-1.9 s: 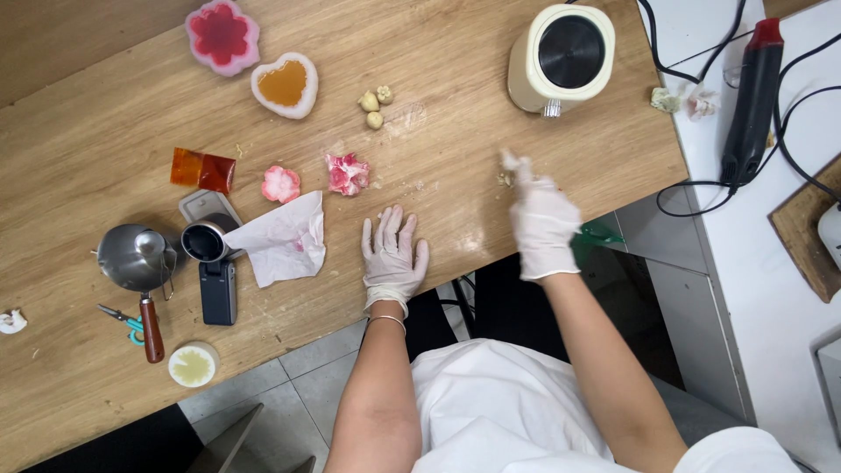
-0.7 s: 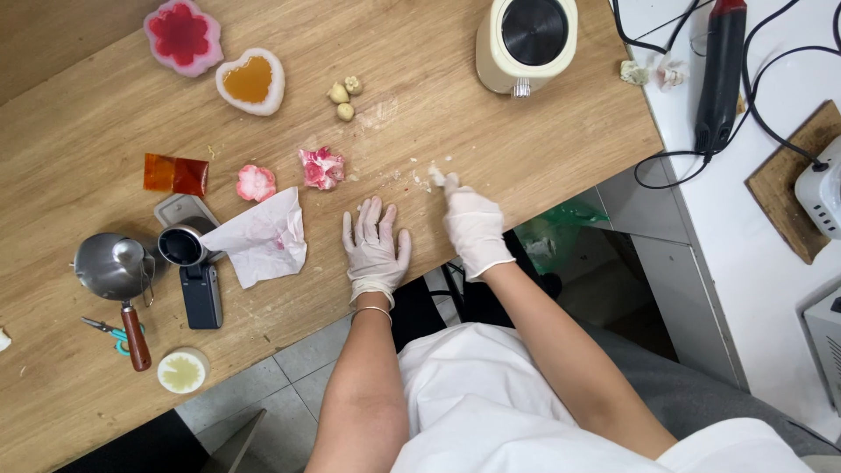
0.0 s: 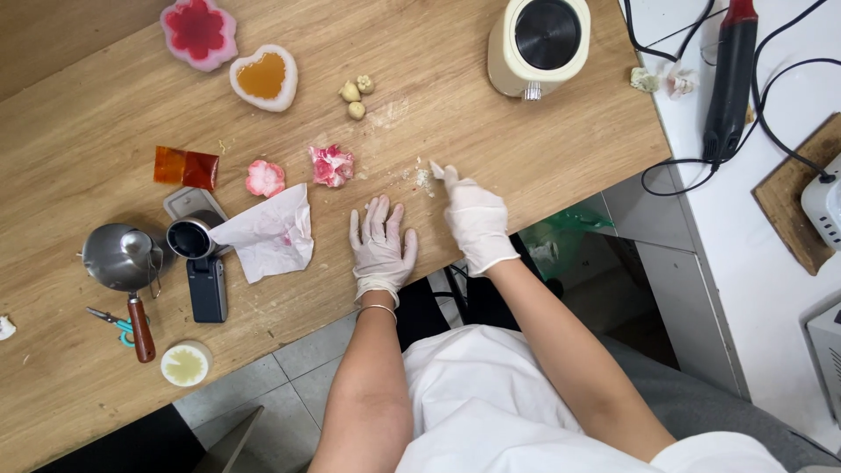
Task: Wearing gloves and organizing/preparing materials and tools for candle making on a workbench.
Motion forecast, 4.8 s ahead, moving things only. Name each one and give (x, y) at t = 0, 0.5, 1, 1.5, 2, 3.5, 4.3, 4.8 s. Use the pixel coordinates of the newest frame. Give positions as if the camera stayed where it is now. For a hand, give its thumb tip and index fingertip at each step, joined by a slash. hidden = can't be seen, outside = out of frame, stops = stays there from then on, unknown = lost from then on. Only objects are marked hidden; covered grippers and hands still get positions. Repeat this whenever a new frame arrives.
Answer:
yellow-handled scraper with white tips: (444, 177) (458, 196) (483, 218) (460, 210) (438, 208) (486, 242) (442, 238) (422, 195)
left hand: (411, 232)/(399, 205) (411, 230)/(398, 203) (410, 230)/(396, 203) (406, 230)/(394, 204) (406, 230)/(394, 204) (406, 229)/(393, 202) (396, 232)/(373, 206) (349, 264)/(326, 248)
right hand: (459, 203)/(456, 174) (468, 217)/(472, 197) (491, 243)/(495, 221) (464, 219)/(464, 208) (449, 214)/(448, 216) (493, 243)/(498, 242) (445, 240)/(454, 239) (424, 197)/(435, 194)

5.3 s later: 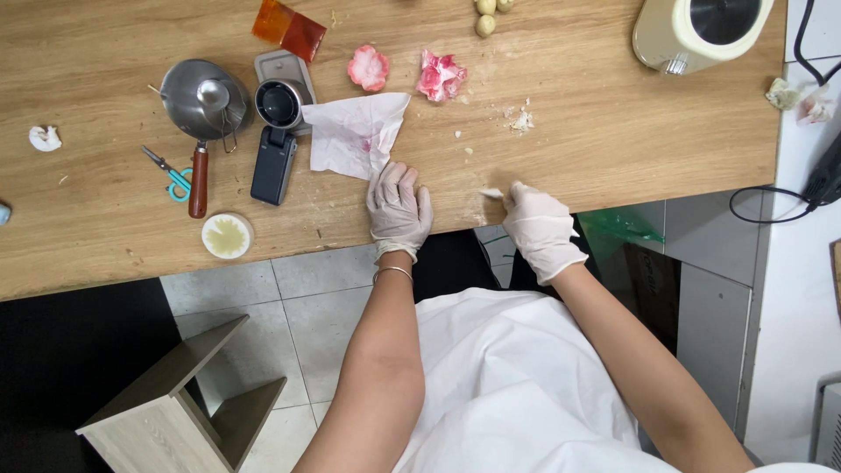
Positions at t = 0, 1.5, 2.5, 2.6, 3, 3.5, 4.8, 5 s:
yellow-handled scraper with white tips: (503, 197) (511, 119) (432, 186) (384, 205) (347, 193) (498, 121) (373, 149) (442, 129)
stained white tissue: (353, 134) (353, 134) (344, 85) (279, 79) (191, 169) (217, 167) (183, 182) (191, 173)
left hand: (422, 189)/(412, 169) (422, 191)/(413, 174) (331, 127)/(320, 126) (269, 125)/(260, 123) (204, 209)/(194, 212) (226, 204)/(214, 207) (194, 223)/(183, 226) (205, 213)/(191, 216)
right hand: (506, 199)/(515, 202) (510, 126)/(509, 126) (438, 198)/(439, 185) (394, 215)/(398, 213) (339, 200)/(351, 203) (495, 141)/(506, 119) (375, 174)/(377, 144) (438, 138)/(440, 130)

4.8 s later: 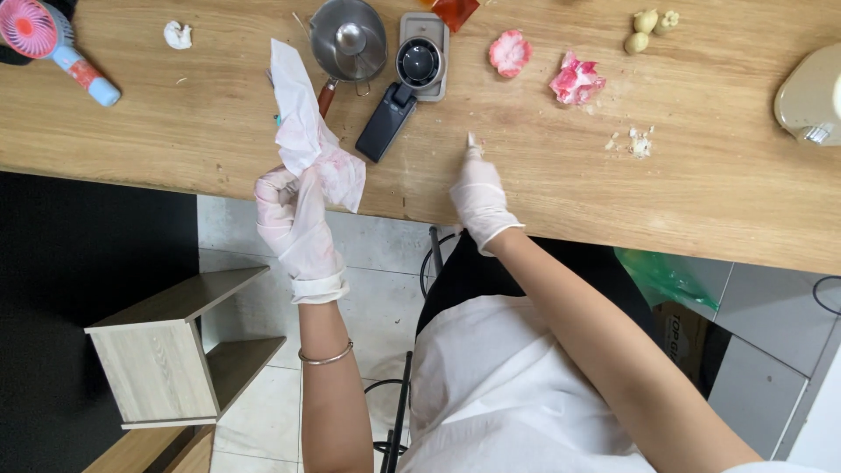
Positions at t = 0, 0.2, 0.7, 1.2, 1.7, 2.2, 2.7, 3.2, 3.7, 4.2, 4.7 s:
yellow-handled scraper with white tips: (472, 148) (547, 149) (605, 188) (417, 168) (461, 121) (614, 151) (544, 181) (421, 172) (587, 171) (623, 186) (390, 210)
stained white tissue: (311, 131) (326, 125) (330, 131) (325, 131) (320, 135) (331, 133) (330, 137) (303, 156) (333, 138) (333, 136) (307, 155)
left hand: (311, 174)/(300, 175) (327, 168)/(315, 167) (326, 169)/(316, 168) (326, 172)/(315, 169) (319, 176)/(311, 174) (327, 175)/(317, 173) (328, 177)/(318, 176) (303, 196)/(291, 192) (329, 180)/(319, 179) (328, 180)/(318, 178) (306, 199)/(298, 195)
right hand: (466, 173)/(476, 145) (541, 156)/(543, 149) (610, 186)/(608, 179) (427, 183)/(428, 171) (450, 147)/(464, 109) (613, 160)/(612, 144) (546, 187)/(544, 182) (425, 197)/(427, 161) (584, 174)/(585, 172) (627, 187)/(623, 184) (401, 232)/(395, 210)

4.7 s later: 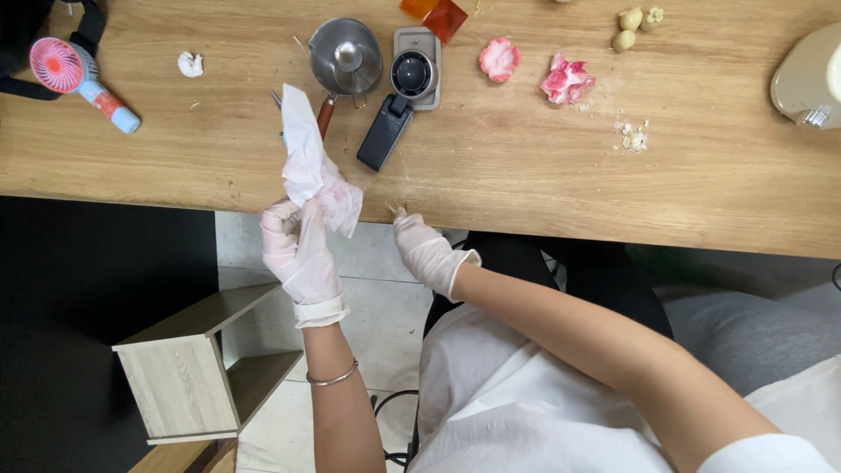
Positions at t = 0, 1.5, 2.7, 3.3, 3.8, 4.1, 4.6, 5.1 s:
yellow-handled scraper with white tips: (398, 215) (608, 180) (553, 181) (636, 165) (649, 179) (606, 208) (626, 157) (631, 175)
stained white tissue: (313, 164) (329, 160) (342, 161) (337, 166) (399, 152) (444, 177) (443, 187) (427, 195)
left hand: (314, 205)/(306, 202) (328, 199)/(318, 198) (339, 201)/(329, 198) (334, 201)/(323, 201) (391, 197)/(383, 195) (449, 210)/(443, 208) (459, 217)/(446, 226) (431, 226)/(429, 227)
right hand: (409, 236)/(403, 215) (618, 203)/(605, 168) (558, 203)/(557, 180) (641, 168)/(646, 161) (660, 191)/(654, 180) (616, 214)/(609, 202) (636, 172)/(624, 156) (643, 191)/(633, 169)

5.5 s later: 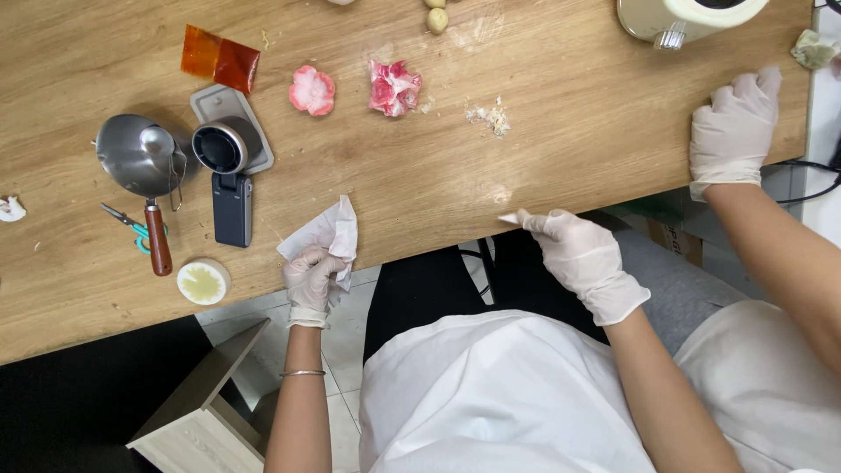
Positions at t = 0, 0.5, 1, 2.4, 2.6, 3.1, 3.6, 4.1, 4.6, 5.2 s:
yellow-handled scraper with white tips: (520, 221) (510, 146) (537, 154) (353, 184) (425, 180) (488, 175) (358, 176) (338, 137) (469, 149) (462, 166)
stained white tissue: (325, 235) (325, 234) (328, 235) (339, 250) (348, 245) (351, 239) (345, 241) (340, 243) (350, 235) (321, 229)
left hand: (339, 263)/(340, 265) (340, 263)/(340, 264) (340, 264)/(341, 267) (344, 265)/(341, 273) (343, 261)/(338, 273) (344, 258)/(342, 268) (346, 256)/(339, 267) (344, 255)/(342, 261) (348, 252)/(339, 264) (364, 247)/(344, 241)
right hand: (527, 229)/(523, 214) (519, 150)/(514, 146) (542, 160)/(539, 151) (355, 192)/(352, 170) (423, 161)/(425, 153) (481, 161)/(480, 155) (366, 187)/(362, 178) (340, 153)/(334, 124) (469, 118)/(465, 117) (459, 173)/(463, 164)

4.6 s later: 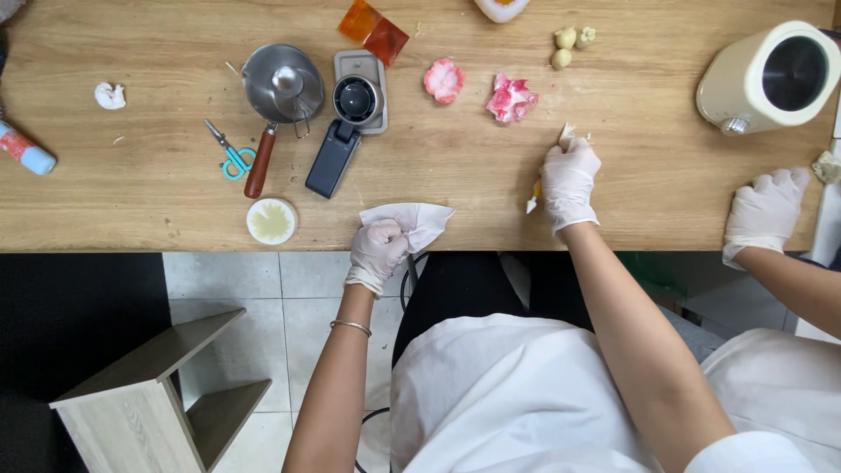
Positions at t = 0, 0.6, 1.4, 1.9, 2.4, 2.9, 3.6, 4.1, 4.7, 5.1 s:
yellow-handled scraper with white tips: (548, 171) (541, 184) (461, 146) (510, 162) (524, 189) (485, 88) (417, 133) (428, 128) (485, 163) (427, 111)
stained white tissue: (411, 222) (401, 205) (388, 219) stops
dark pink and white spiky wax flower: (511, 99) (511, 99) (408, 135) (372, 144) stops
left hand: (408, 237)/(394, 246) (439, 232)/(418, 223) (413, 149)/(408, 122) (470, 210)/(459, 166) (465, 206)/(457, 167) (464, 210)/(457, 173) (462, 207)/(448, 183) (465, 210)/(449, 173) (463, 207)/(457, 170) (462, 208)/(454, 181)
right hand: (558, 143)/(552, 142) (539, 188)/(541, 182) (461, 142)/(461, 141) (526, 140)/(528, 130) (530, 154)/(532, 154) (483, 86)/(485, 80) (419, 96)/(423, 90) (448, 93)/(456, 91) (491, 130)/(502, 129) (457, 61)/(460, 67)

